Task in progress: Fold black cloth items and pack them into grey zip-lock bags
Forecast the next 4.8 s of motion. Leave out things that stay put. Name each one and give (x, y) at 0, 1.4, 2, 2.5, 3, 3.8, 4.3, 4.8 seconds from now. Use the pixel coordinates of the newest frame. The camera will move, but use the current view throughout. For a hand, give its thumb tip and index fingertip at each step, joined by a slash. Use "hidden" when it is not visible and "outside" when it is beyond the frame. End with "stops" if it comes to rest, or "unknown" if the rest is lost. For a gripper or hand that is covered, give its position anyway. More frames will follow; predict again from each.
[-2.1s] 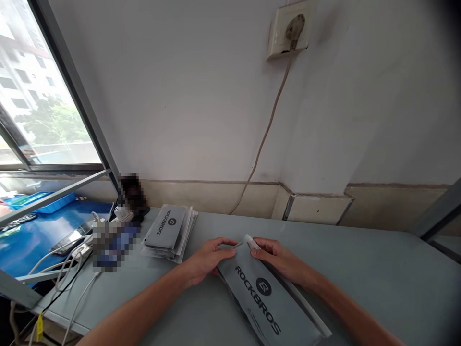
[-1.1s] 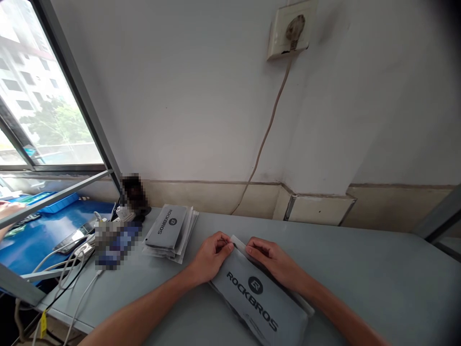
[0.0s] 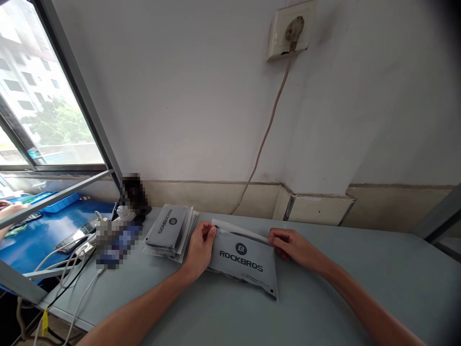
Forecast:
translucent grey ROCKBROS zip-lock bag: (242, 257) (245, 246) (244, 250) (243, 249) (240, 245) (227, 246) (220, 240) (216, 242)
black cloth item: hidden hidden hidden hidden hidden (284, 227) (271, 235) (260, 246)
left hand: (216, 226)/(215, 231) (229, 236)/(226, 232) (225, 233)/(226, 233) (224, 232)/(226, 232) (222, 230)/(223, 231) (208, 231)/(203, 212) (220, 250)/(228, 246) (226, 253)/(227, 239)
right hand: (266, 238)/(276, 248) (252, 242)/(243, 235) (247, 249)/(239, 247) (248, 249)/(243, 251) (251, 241)/(241, 240) (292, 224)/(288, 214) (281, 225)/(278, 211) (266, 232)/(261, 223)

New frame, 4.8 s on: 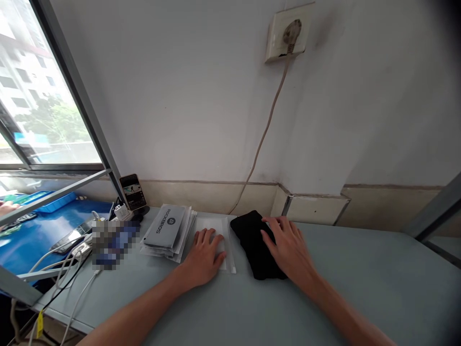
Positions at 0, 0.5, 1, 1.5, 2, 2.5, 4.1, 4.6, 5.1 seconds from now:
translucent grey ROCKBROS zip-lock bag: (214, 242) (212, 240) (208, 249) (206, 246) (204, 250) (201, 265) (214, 267) (216, 246) (212, 236)
black cloth item: (258, 245) (253, 239) (283, 279) (278, 280) (276, 265) (286, 285) (393, 302) (395, 288) (395, 288)
left hand: (224, 252)/(225, 239) (221, 248)/(225, 234) (215, 245)/(224, 237) (230, 265)/(242, 255) (249, 281)/(242, 279) (248, 274)/(253, 266) (234, 259)/(236, 257) (235, 265)/(232, 241) (224, 245)/(225, 236)
right hand: (263, 232)/(258, 223) (255, 234)/(248, 236) (286, 218)/(284, 218) (266, 256)/(266, 264) (309, 218)/(305, 219) (290, 246)/(284, 233) (346, 269)/(340, 250) (281, 250)/(282, 250) (248, 253)/(239, 245)

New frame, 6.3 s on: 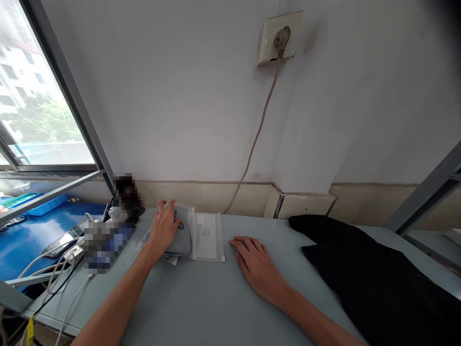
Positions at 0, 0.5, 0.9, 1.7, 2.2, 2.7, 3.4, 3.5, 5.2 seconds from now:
translucent grey ROCKBROS zip-lock bag: (173, 231) (229, 263) (246, 292) (246, 306) (206, 253) (230, 285) (229, 286) (229, 285) (203, 232)
left hand: (179, 217)/(175, 202) (220, 235)/(212, 215) (223, 263)/(223, 252) (230, 244)/(218, 257) (192, 210)/(192, 222) (215, 227)/(214, 240) (214, 227)/(213, 240) (213, 227)/(213, 239) (195, 213)/(191, 208)
right hand: (239, 252)/(229, 245) (237, 241)/(228, 244) (235, 249)/(235, 264) (233, 251)/(239, 265) (240, 249)/(250, 263) (236, 253)/(232, 251) (235, 264)/(234, 260) (236, 264)/(232, 263) unknown

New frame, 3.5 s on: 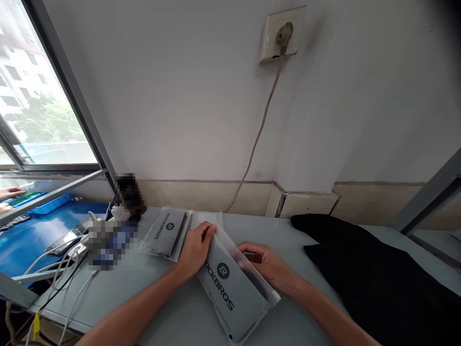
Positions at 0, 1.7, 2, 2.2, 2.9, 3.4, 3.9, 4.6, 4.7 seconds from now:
translucent grey ROCKBROS zip-lock bag: (230, 284) (205, 231) (205, 235) (214, 242) (214, 237) (208, 233) stops
black cloth item: hidden hidden (275, 227) (262, 235) (267, 238) (256, 245) (250, 238) (253, 243) (253, 243)
left hand: (215, 226)/(215, 237) (196, 211)/(193, 207) (202, 220)/(202, 211) (218, 237)/(215, 232) (235, 264)/(243, 246) (234, 261)/(232, 249) (234, 261)/(233, 242) stops

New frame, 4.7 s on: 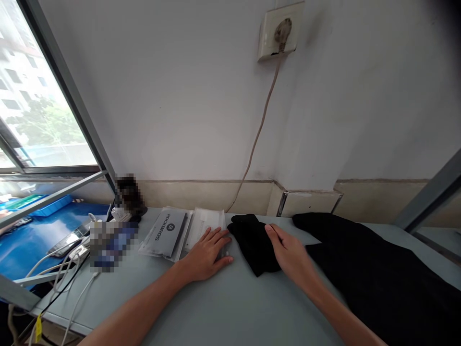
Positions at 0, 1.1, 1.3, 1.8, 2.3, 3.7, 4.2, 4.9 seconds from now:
black cloth item: (254, 243) (284, 279) (283, 288) (271, 267) (265, 259) (276, 301) (283, 295) (285, 295)
left hand: (234, 260)/(235, 241) (263, 314)/(273, 295) (263, 302)/(272, 296) (244, 279)/(247, 260) (248, 284)/(251, 262) (261, 312)/(261, 297) outside/(277, 292) (257, 325)/(262, 292)
right hand: (266, 226)/(263, 240) (272, 225)/(276, 243) (269, 227)/(270, 237) (256, 265)/(251, 253) (265, 235)/(257, 240) (279, 242)/(282, 246) (254, 249)/(251, 229) (277, 256)/(284, 245)

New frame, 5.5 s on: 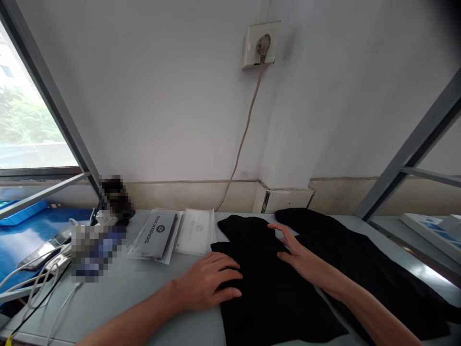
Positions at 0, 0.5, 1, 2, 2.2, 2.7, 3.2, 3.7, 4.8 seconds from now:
black cloth item: (272, 285) (270, 281) (273, 269) (360, 277) (343, 258) stops
grey ROCKBROS zip-lock bag with black cloth inside: (155, 235) (155, 235) (155, 235) (155, 235) (155, 235) (155, 235) (154, 235) (211, 257) (230, 304)
left hand: (242, 297)/(245, 280) (217, 248)/(219, 237) (215, 248)/(214, 235) (216, 249)/(215, 238) (216, 253)/(216, 238) (174, 213)/(169, 205) (157, 218)/(149, 205) (203, 226)/(199, 223) (224, 252)/(218, 266)
right hand: (278, 248)/(268, 228) (277, 252)/(266, 236) (278, 251)/(267, 217) (335, 229)/(329, 219) (291, 237)/(296, 225) (286, 234)/(295, 225) (285, 235)/(295, 225) (254, 233)/(242, 233) (228, 254)/(239, 270)

